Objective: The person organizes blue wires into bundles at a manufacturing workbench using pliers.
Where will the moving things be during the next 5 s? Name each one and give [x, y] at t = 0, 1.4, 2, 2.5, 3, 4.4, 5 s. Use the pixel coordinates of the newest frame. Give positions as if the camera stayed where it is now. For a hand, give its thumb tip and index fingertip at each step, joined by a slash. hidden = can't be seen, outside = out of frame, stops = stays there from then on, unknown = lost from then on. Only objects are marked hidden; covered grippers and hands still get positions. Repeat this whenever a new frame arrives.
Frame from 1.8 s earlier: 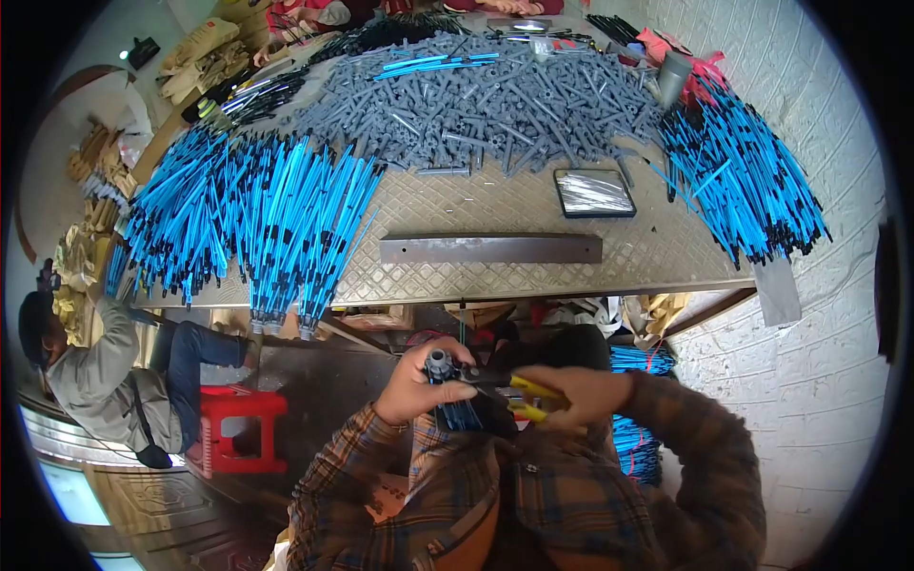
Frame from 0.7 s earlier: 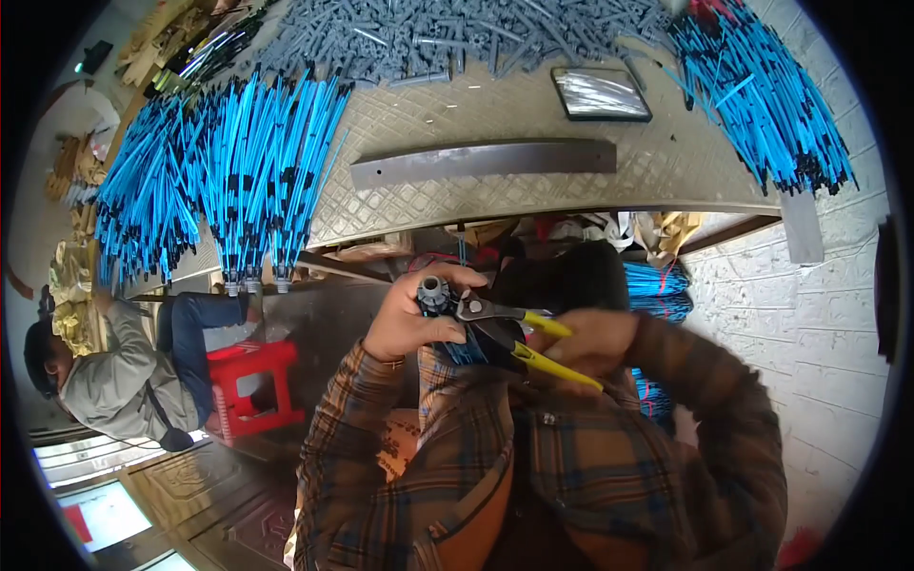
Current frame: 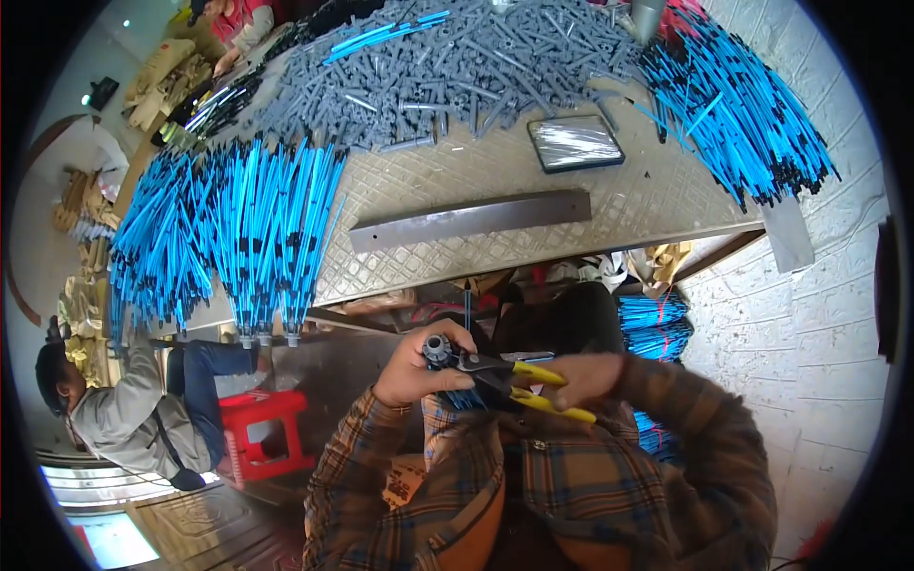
yellow-handled pliers: [514, 383] [517, 359] [523, 373] [518, 369] [516, 368] [498, 346] [670, 207]
wired bundle of blue umbrella ribs: [457, 383] [459, 378] [460, 381] [457, 378] [459, 379] [460, 364] [391, 361]
left hand: [469, 391]/[469, 348] [471, 387]/[469, 345] [476, 392]/[484, 345] [472, 386]/[481, 350] [474, 376]/[480, 354] [437, 339]/[454, 310] [264, 317]/[291, 282]
right hand: [544, 398]/[518, 377] [548, 407]/[524, 360] [550, 381]/[548, 391] [542, 385]/[538, 388] [534, 389]/[541, 388] [512, 375]/[522, 355] [671, 237]/[681, 208]

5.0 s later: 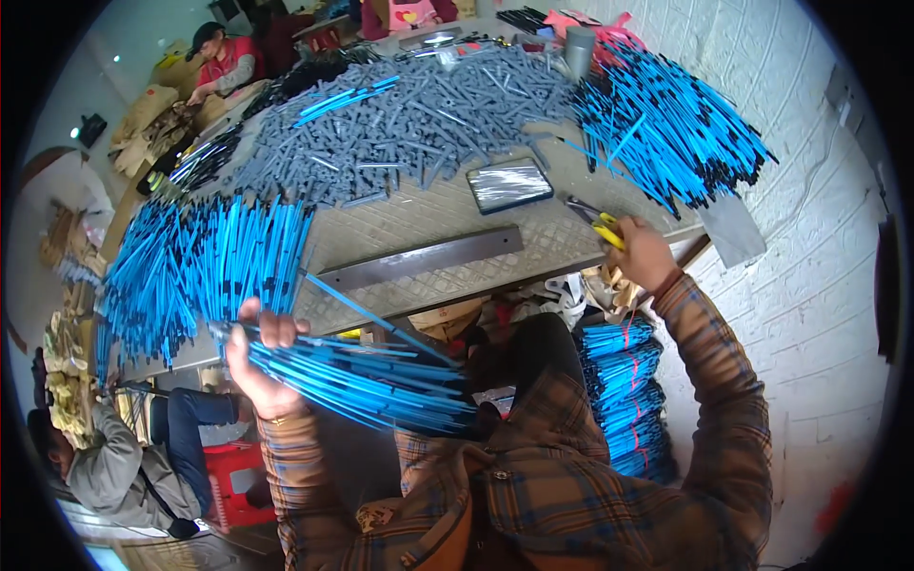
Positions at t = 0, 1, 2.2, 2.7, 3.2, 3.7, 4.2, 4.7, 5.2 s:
wired bundle of blue umbrella ribs: [350, 375] [434, 429] [428, 442] [432, 434] [446, 429] [448, 428] [434, 456] stops
gray notched plastic hub: hidden hidden hidden hidden [370, 185] [400, 298] [424, 422] [427, 429] [425, 436]
left hand: [245, 336]/[267, 308] [383, 404]/[400, 408] [408, 444]/[423, 433] [419, 427]/[435, 413] [374, 199]/[370, 193] [394, 305]/[394, 285] [427, 431]/[433, 412] [419, 433]/[426, 420] [420, 443]/[424, 426]
right hand: [606, 253]/[611, 224] [469, 431]/[438, 418] [441, 458]/[416, 441] [445, 446]/[432, 435] [461, 437]/[434, 425] [462, 442]/[433, 427] [452, 459]/[444, 450] [443, 456]/[434, 438] [443, 456]/[434, 438]

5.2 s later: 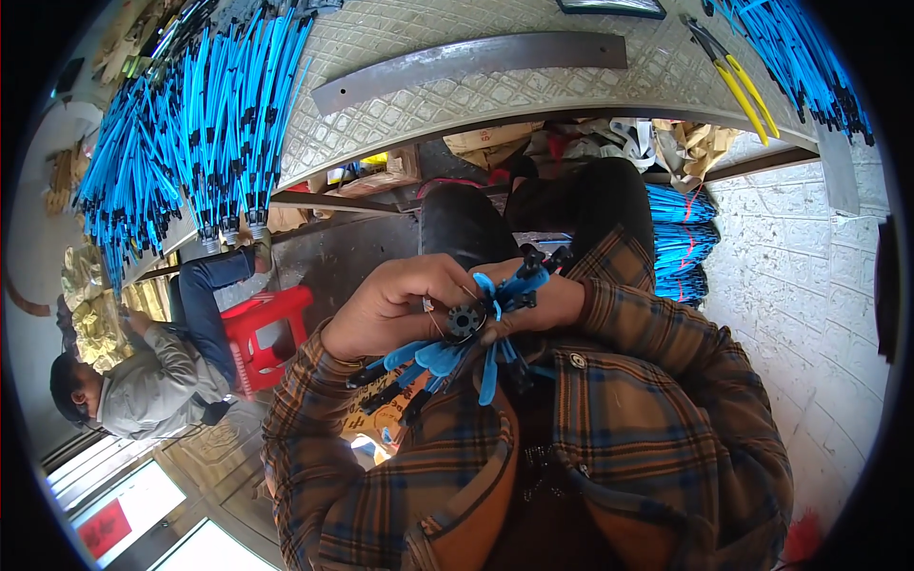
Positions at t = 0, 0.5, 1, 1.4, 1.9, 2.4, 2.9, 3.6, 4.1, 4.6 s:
wired bundle of blue umbrella ribs: [466, 340] [478, 339] [489, 329] [493, 331] [493, 335] [487, 349] [485, 353] [427, 192] [438, 243] [463, 253]
gray notched plastic hub: [463, 321] [464, 322] [470, 321] [473, 325] [479, 330] [492, 344] [494, 354] [430, 191] [437, 237] [459, 255]
left hand: [455, 329]/[464, 308] [452, 351]/[462, 308] [473, 337]/[467, 303] [472, 340]/[470, 308] [477, 361]/[476, 317] [477, 364]/[458, 303] [474, 362]/[483, 272] [445, 221]/[402, 180] [449, 254]/[443, 222] [476, 265]/[470, 237]
right hand: [483, 342]/[473, 313] [486, 341]/[481, 311] [497, 314]/[474, 303] [498, 325]/[481, 310] [500, 334]/[484, 313] [509, 339]/[483, 331] [506, 346]/[486, 336] [437, 222]/[441, 195] [481, 268]/[462, 228] [479, 262]/[481, 244]

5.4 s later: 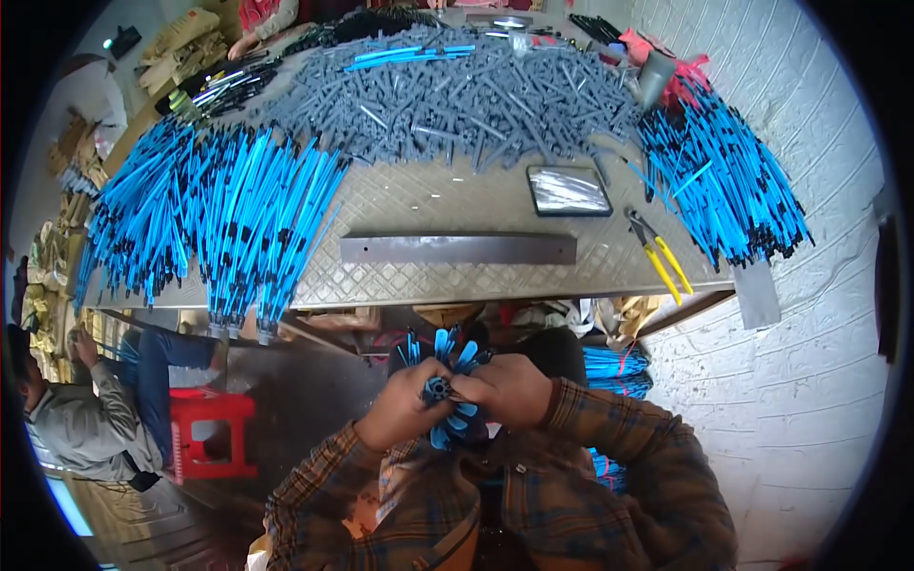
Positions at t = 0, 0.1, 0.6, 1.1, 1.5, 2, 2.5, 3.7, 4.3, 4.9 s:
yellow-handled pliers: [657, 253] [657, 253] [657, 253] [668, 243] [512, 380] [496, 383] [502, 414] [489, 418] [494, 406] [505, 422]
wired bundle of blue umbrella ribs: [446, 385] [449, 384] [451, 375] [442, 379] [434, 393] [433, 397] [433, 399] [429, 397] [431, 392] [448, 406]
left hand: [455, 399]/[444, 379] [456, 401]/[446, 380] [466, 394]/[456, 381] [459, 400]/[453, 389] [453, 423]/[460, 391] [455, 424]/[461, 393] [452, 427]/[458, 393] [448, 421]/[459, 387] [449, 420]/[459, 383] [464, 437]/[480, 396]
right hand: [473, 395]/[453, 380] [469, 397]/[455, 382] [572, 333]/[571, 325] [674, 270]/[677, 270] [558, 390]/[544, 370] [547, 382]/[525, 365] [528, 434]/[520, 415] [527, 444]/[503, 432] [525, 439]/[504, 424] [540, 427]/[534, 443]

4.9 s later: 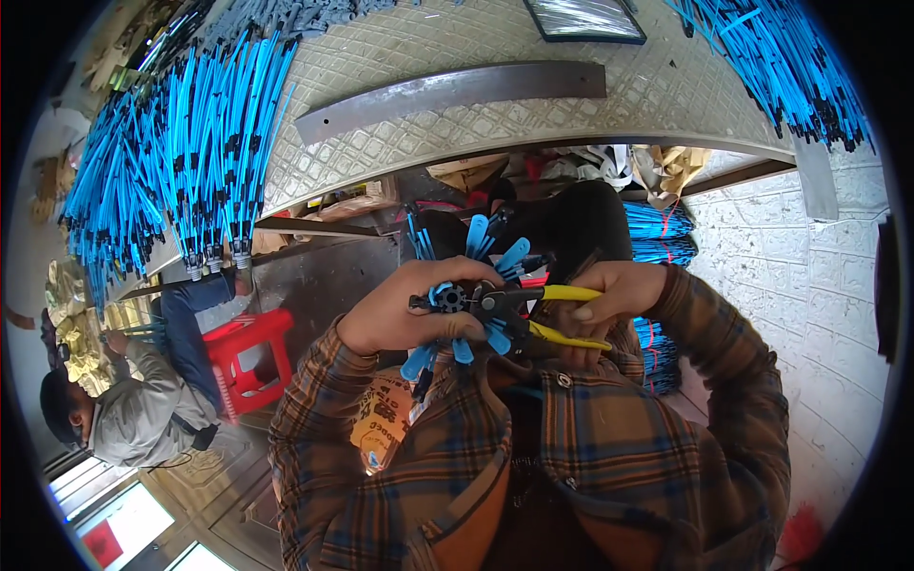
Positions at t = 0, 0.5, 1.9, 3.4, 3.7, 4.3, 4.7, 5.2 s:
yellow-handled pliers: [534, 310] [530, 311] [685, 164] [702, 101] stops
wired bundle of blue umbrella ribs: [463, 295] [458, 298] [435, 291] [189, 147] [190, 129] stops
gray notched plastic hub: [450, 298] [447, 301] [419, 282] hidden hidden hidden hidden hidden
left hand: [481, 340]/[496, 283] [476, 346]/[492, 289] [448, 317]/[467, 261] [203, 176]/[187, 157] [208, 172]/[179, 158] [157, 140]/[134, 107] [301, 55]/[301, 14] outside
right hand: [576, 318]/[571, 335] [564, 320]/[563, 336] [693, 218]/[706, 200] [209, 167]/[231, 185] [436, 8]/[441, 12] [795, 37]/[801, 44] unknown

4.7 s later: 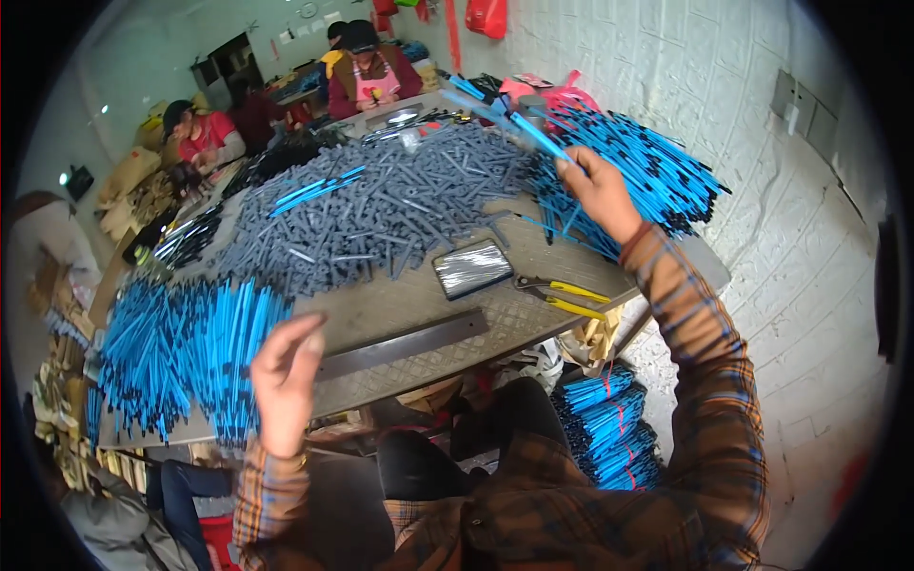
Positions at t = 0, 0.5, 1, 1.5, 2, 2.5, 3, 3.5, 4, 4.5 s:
bunch of loose blue ribs: [526, 126] [360, 332] [370, 353] [372, 408] [358, 402] [367, 346] [395, 399] [374, 364] [382, 357] [403, 336]
left hand: [318, 341]/[315, 317] [320, 310]/[312, 302] [299, 340]/[308, 323] [299, 401]/[329, 393] [343, 393]/[355, 358] [335, 322]/[338, 321] [340, 388]/[360, 359] [348, 332]/[363, 304] [365, 323]/[375, 300] [379, 310]/[382, 304]
right hand: [561, 169]/[563, 171] [450, 387]/[431, 353] [468, 384]/[461, 366] [630, 168]/[634, 166] [587, 178]/[586, 166] [514, 344]/[497, 318] [623, 190]/[634, 186] [593, 197]/[600, 195] [684, 263]/[679, 247] [564, 356]/[550, 331]

